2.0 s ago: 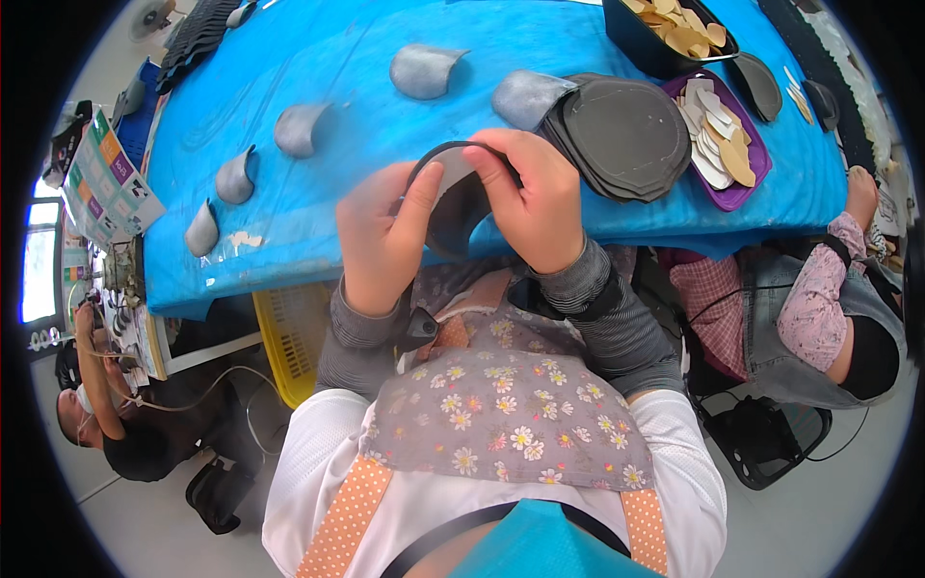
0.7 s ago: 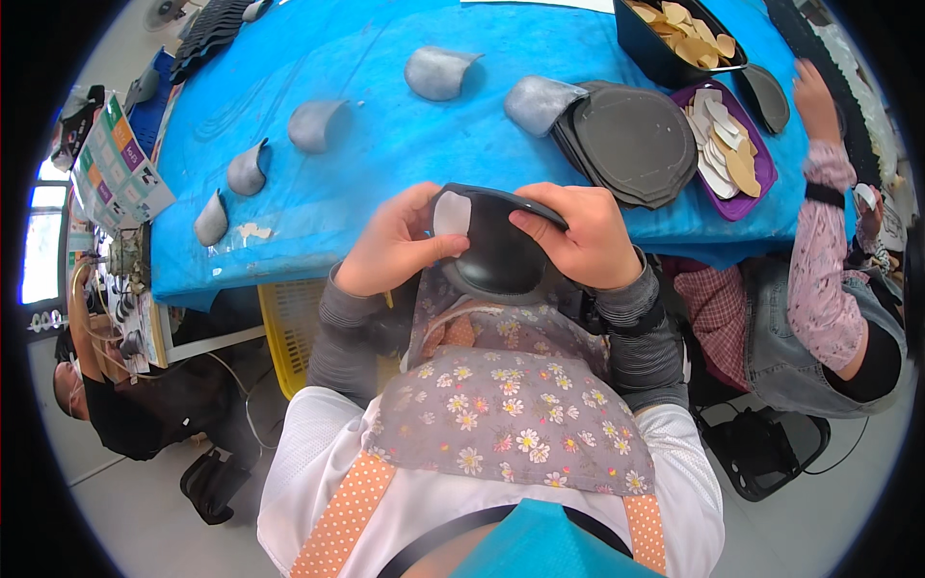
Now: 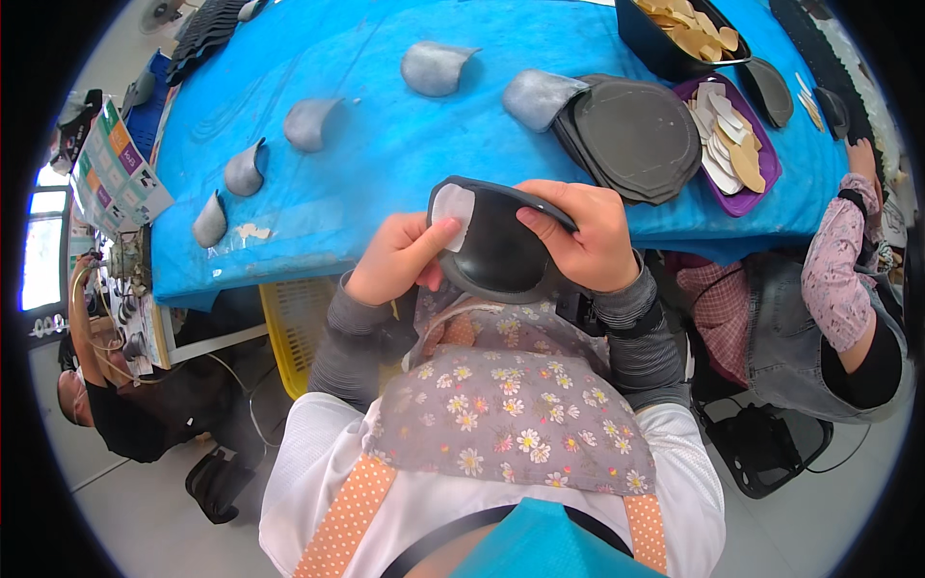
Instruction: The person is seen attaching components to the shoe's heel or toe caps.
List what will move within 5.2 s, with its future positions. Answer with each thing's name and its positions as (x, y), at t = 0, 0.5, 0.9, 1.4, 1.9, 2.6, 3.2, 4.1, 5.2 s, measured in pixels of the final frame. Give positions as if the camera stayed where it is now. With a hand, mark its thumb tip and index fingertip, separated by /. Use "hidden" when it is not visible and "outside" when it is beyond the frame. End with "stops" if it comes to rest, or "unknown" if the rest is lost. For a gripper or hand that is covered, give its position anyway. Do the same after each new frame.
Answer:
black curved shoe cap with white patch: (496, 240) (492, 267) (486, 200) (449, 180) (481, 149) (339, 339) (352, 336) hidden hidden
gray curved toe cap shell: (435, 68) (435, 68) (435, 68) (435, 68) (435, 68) (435, 68) (435, 68) (435, 68) (564, 158)
left hand: (456, 220)/(456, 252) (455, 219)/(469, 235) (364, 223)/(445, 143) (400, 234)/(472, 144) (476, 232)/(434, 158) (333, 348)/(333, 356) (394, 344)/(392, 343) (395, 176)/(370, 149) (552, 216)/(530, 49)
right hand: (517, 212)/(521, 188) (509, 240)/(508, 218) (510, 187)/(490, 176) (466, 209)/(472, 239) (474, 192)/(475, 220) (471, 226)/(475, 231) (473, 224)/(479, 229) (461, 242)/(466, 246) (612, 182)/(536, 164)

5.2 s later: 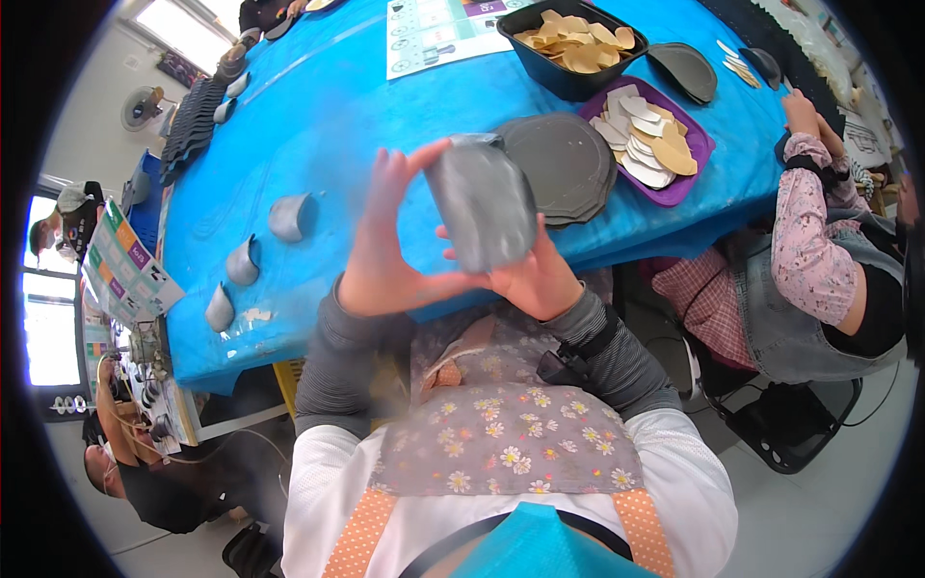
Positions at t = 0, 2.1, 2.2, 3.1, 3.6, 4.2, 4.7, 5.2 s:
gray curved toe cap shell: (483, 205) (485, 205) (442, 221) (411, 243) hidden hidden hidden (413, 244)
dark gray oval foam pad: (561, 166) (421, 241) (404, 248) (415, 234) stops
left hand: (474, 257)/(395, 137) (377, 218)/(380, 212) (377, 222)/(380, 216) (370, 222)/(373, 207) unknown
right hand: (519, 213)/(460, 217) (513, 287)/(542, 166) (467, 288)/(493, 182) (428, 277)/(427, 215) unknown

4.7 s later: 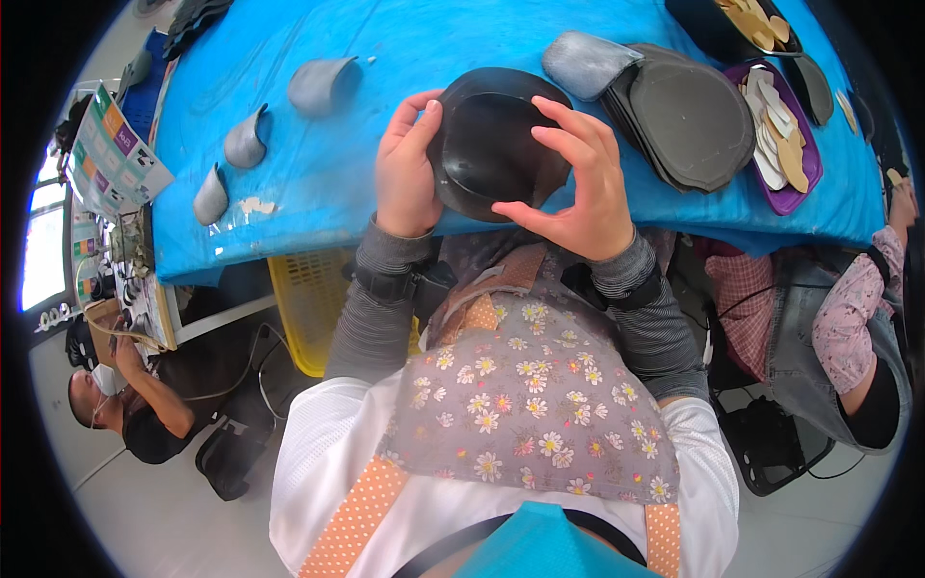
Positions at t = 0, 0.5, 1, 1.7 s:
gray curved toe cap shell: hidden (492, 149) (505, 182) (518, 209)
dark gray oval foam pad: (499, 137) (498, 137) (510, 167) (519, 206)
left hand: (429, 101)/(448, 89) (432, 102)/(447, 89) (476, 142)/(472, 124) (493, 157)/(492, 139)

